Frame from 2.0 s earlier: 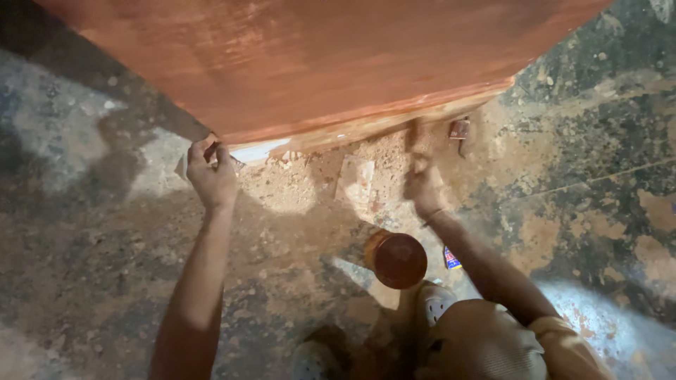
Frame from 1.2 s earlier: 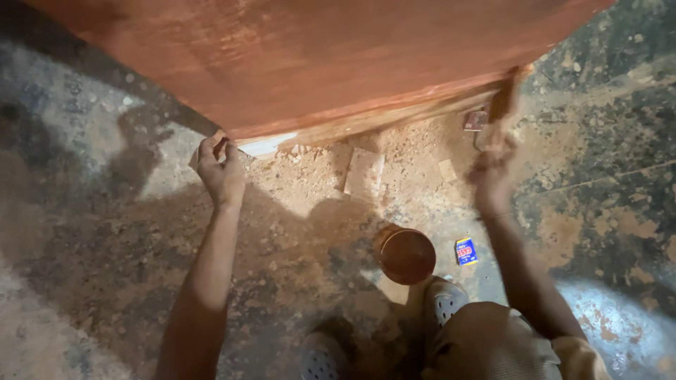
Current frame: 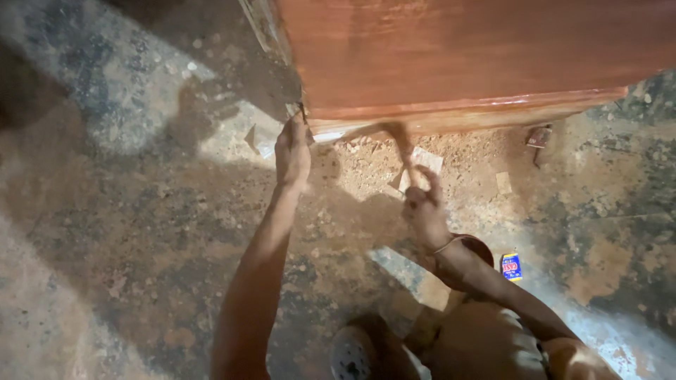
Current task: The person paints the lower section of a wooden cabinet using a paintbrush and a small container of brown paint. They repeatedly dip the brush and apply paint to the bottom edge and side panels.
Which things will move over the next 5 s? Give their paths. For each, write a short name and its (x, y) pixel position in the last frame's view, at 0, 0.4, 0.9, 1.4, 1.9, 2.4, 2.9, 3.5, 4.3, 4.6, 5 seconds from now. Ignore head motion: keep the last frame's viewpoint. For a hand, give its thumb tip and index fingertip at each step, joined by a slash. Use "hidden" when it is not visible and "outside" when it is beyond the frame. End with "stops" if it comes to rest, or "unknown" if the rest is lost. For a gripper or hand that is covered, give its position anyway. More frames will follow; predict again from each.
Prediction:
wide wooden-handled paintbrush: (408, 159) (347, 170) (416, 169) (325, 178) (534, 204) (472, 284) (469, 292) (529, 284) (513, 283) (493, 206) outside
left hand: (293, 117)/(303, 109) (298, 121)/(309, 116) (289, 124)/(308, 118) (295, 127)/(304, 122) (322, 152)/(314, 145) (340, 146)/(322, 135) (331, 146)/(312, 134) (311, 137)/(298, 128) (306, 129)/(298, 116) (308, 127)/(300, 115) (302, 125)/(296, 113)
right hand: (409, 197)/(415, 171) (353, 197)/(352, 184) (416, 199)/(422, 179) (342, 202)/(340, 177) (559, 245)/(549, 215) (486, 295)/(484, 289) (486, 297)/(467, 292) (567, 305)/(552, 282) (549, 303)/(528, 292) (532, 248)/(511, 228) outside

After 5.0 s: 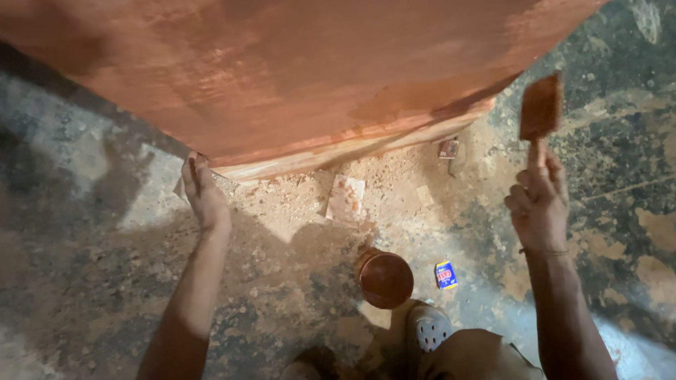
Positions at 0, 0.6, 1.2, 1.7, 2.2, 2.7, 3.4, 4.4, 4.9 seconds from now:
wide wooden-handled paintbrush: (539, 135) (332, 174) (383, 169) (514, 141) (326, 158) (379, 143) (440, 141) (363, 158) (278, 164)
left hand: (199, 162)/(196, 152) (203, 158)/(204, 148) (208, 158)/(208, 147) (209, 161)/(211, 151) (211, 158)/(214, 148) (212, 158)/(217, 147) (232, 162)/(224, 143) (220, 158)/(214, 140) (161, 172)/(169, 157)
right hand: (536, 167)/(535, 152) (367, 218)/(361, 195) (399, 211)/(397, 184) (491, 172)/(505, 153) (356, 205)/(352, 178) (374, 203)/(370, 191) (422, 190)/(435, 170) (358, 201)/(370, 175) (305, 200)/(302, 176)

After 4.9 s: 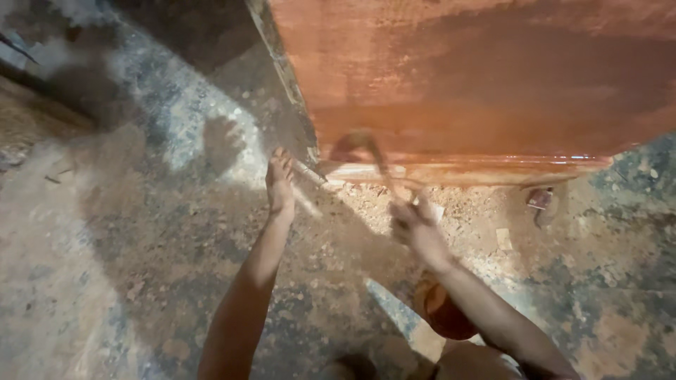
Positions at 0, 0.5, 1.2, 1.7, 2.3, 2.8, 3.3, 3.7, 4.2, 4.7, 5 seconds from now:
wide wooden-handled paintbrush: (384, 174) (412, 184) (524, 209) (363, 201) (559, 221) (523, 203) (486, 216) (596, 231) (495, 216) (615, 198) (540, 205)
left hand: (273, 158)/(280, 146) (296, 154)/(304, 145) (295, 162)/(302, 151) (296, 163)/(302, 151) (307, 165)/(313, 154) (314, 159)/(315, 151) (322, 158)/(326, 156) (319, 159)/(323, 158) (325, 161)/(326, 155) stops
right hand: (401, 213)/(403, 190) (399, 242)/(411, 208) (515, 243)/(523, 229) (373, 237)/(372, 209) (547, 241)/(542, 247) (525, 247)/(537, 228) (489, 248)/(492, 233) (583, 246)/(590, 238) (509, 254)/(517, 233) (594, 234)/(613, 220) (552, 237)/(556, 211)

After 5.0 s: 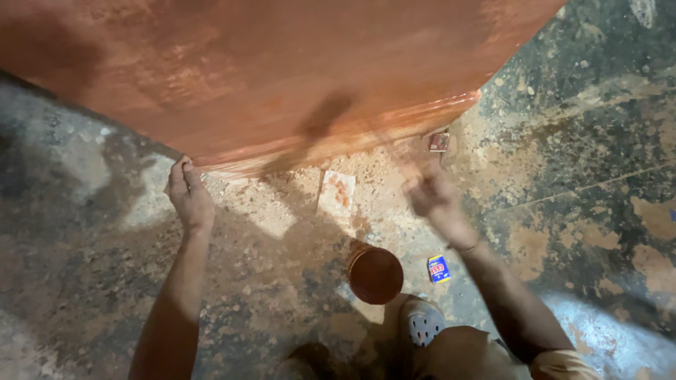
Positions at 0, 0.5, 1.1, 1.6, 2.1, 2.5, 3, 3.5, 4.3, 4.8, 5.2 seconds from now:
wide wooden-handled paintbrush: (399, 156) (609, 47) (661, 25) (481, 138) (513, 64) (394, 116) (292, 183) (259, 49) (186, 124) (201, 201) (151, 174)
left hand: (189, 166)/(192, 158) (194, 167)/(195, 160) (201, 161)/(186, 156) (169, 157)/(160, 145) (164, 153)/(151, 138) (169, 147)/(128, 124) (199, 146)/(145, 99) (191, 152)/(135, 105) (127, 186)/(130, 153) (225, 208)/(230, 197) (206, 198)/(177, 173)
right hand: (417, 184)/(413, 158) (563, 121)/(576, 106) (648, 98)/(673, 62) (498, 159)/(495, 136) (507, 146)/(528, 101) (425, 172)/(415, 134) (315, 209)/(305, 184) (292, 169)/(282, 114) (231, 191)/(203, 143) (301, 222)/(266, 190) (321, 112)/(318, 46)

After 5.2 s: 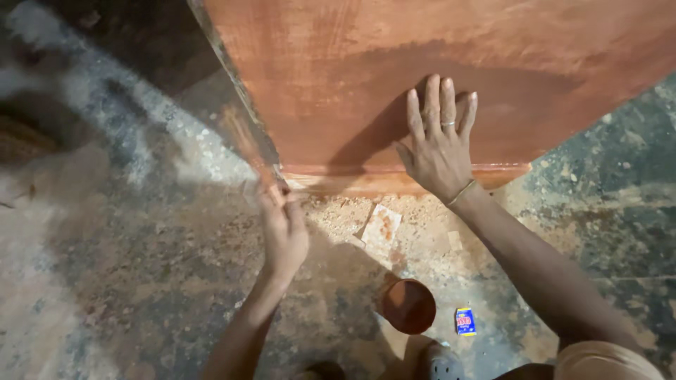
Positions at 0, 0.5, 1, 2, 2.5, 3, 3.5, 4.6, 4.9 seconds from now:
wide wooden-handled paintbrush: (260, 167) (199, 168) (368, 162) (290, 200) (267, 145) (260, 128) (319, 195) (316, 93) (318, 204)
left hand: (294, 196)/(277, 172) (233, 187)/(226, 169) (355, 205)/(345, 167) (292, 221)/(280, 186) (276, 196)/(256, 159) (271, 187)/(249, 145) (321, 223)/(311, 178) (318, 170)/(302, 129) (322, 222)/(314, 203)

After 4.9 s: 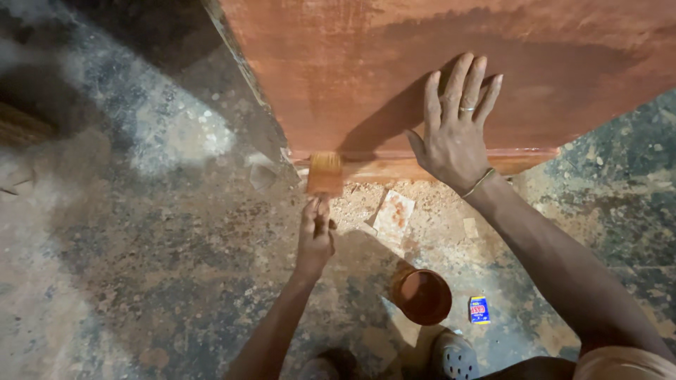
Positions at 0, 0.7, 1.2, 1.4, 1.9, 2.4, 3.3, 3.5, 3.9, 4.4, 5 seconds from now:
wide wooden-handled paintbrush: (323, 192) (302, 176) (316, 116) (344, 133) (337, 205) (344, 199) (326, 199) (312, 196) (311, 203) (312, 216) (311, 194)
left hand: (327, 211)/(319, 191) (300, 198)/(302, 188) (309, 186)/(300, 147) (334, 174)/(332, 150) (331, 231)/(327, 209) (348, 223)/(342, 205) (331, 232)/(325, 209) (318, 223)/(309, 203) (312, 223)/(310, 205) (313, 227)/(311, 210) (315, 224)/(306, 202)

